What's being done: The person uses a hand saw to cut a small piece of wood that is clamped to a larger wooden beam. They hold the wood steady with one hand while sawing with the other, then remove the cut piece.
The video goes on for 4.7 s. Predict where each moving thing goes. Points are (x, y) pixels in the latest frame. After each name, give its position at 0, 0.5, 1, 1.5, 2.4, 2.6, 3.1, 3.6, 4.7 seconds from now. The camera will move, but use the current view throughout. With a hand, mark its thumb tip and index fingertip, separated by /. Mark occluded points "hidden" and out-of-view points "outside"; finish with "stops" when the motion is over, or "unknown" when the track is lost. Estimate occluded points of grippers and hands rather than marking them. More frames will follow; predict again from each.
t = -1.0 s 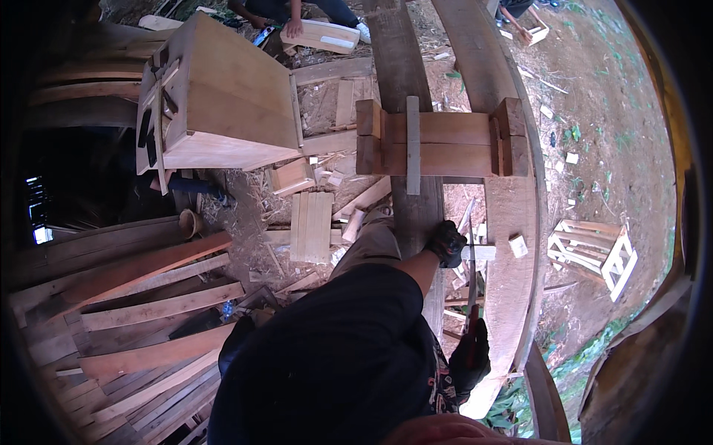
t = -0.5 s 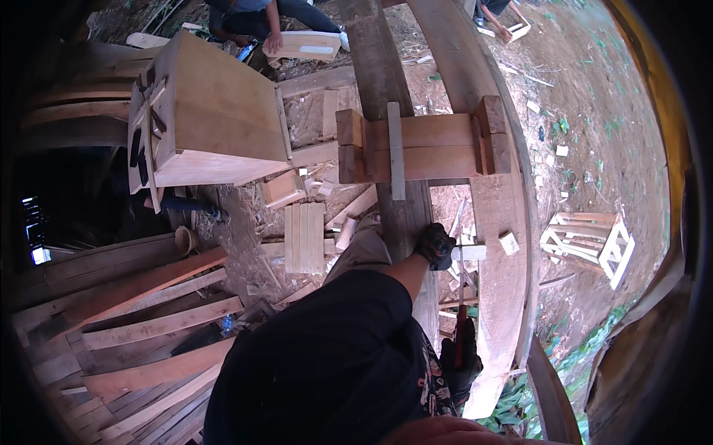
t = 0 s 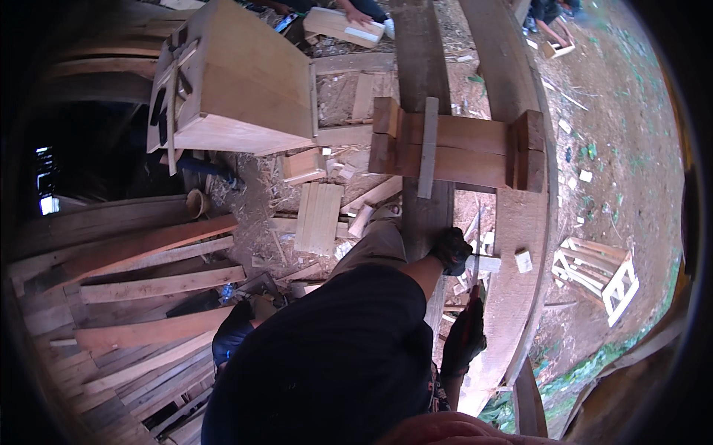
hand saw with red handle: (476, 278) (485, 241) (476, 301) (473, 325) (479, 241) (479, 238) (479, 237) (471, 333) (476, 229)
right hand: (467, 312)/(479, 294) (476, 262)/(485, 244) (464, 343)/(479, 326) (457, 360)/(474, 343) (473, 257)/(480, 240) (474, 253)/(479, 238) (476, 257)/(482, 243) (458, 370)/(472, 349) (467, 247)/(478, 229)

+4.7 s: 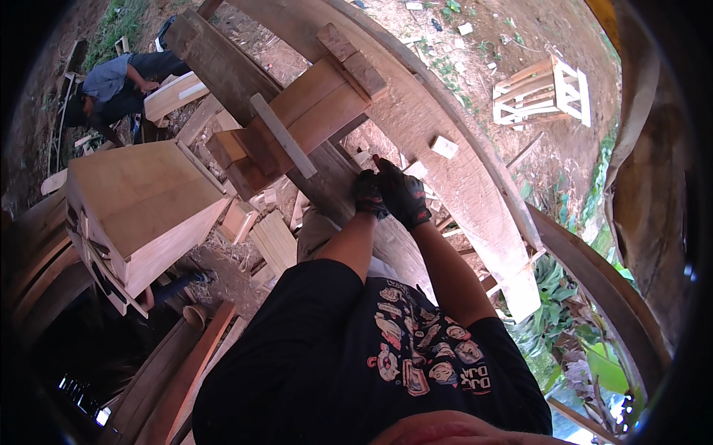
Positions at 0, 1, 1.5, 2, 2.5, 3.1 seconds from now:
hand saw with red handle: (377, 160) (381, 161) (403, 191) (440, 262) (436, 263) (393, 174)
right hand: (383, 181)/(379, 159) (389, 184)/(382, 168) (420, 221)/(418, 199) (453, 301)/(454, 279) (451, 300)/(444, 275) (399, 190)/(396, 172)

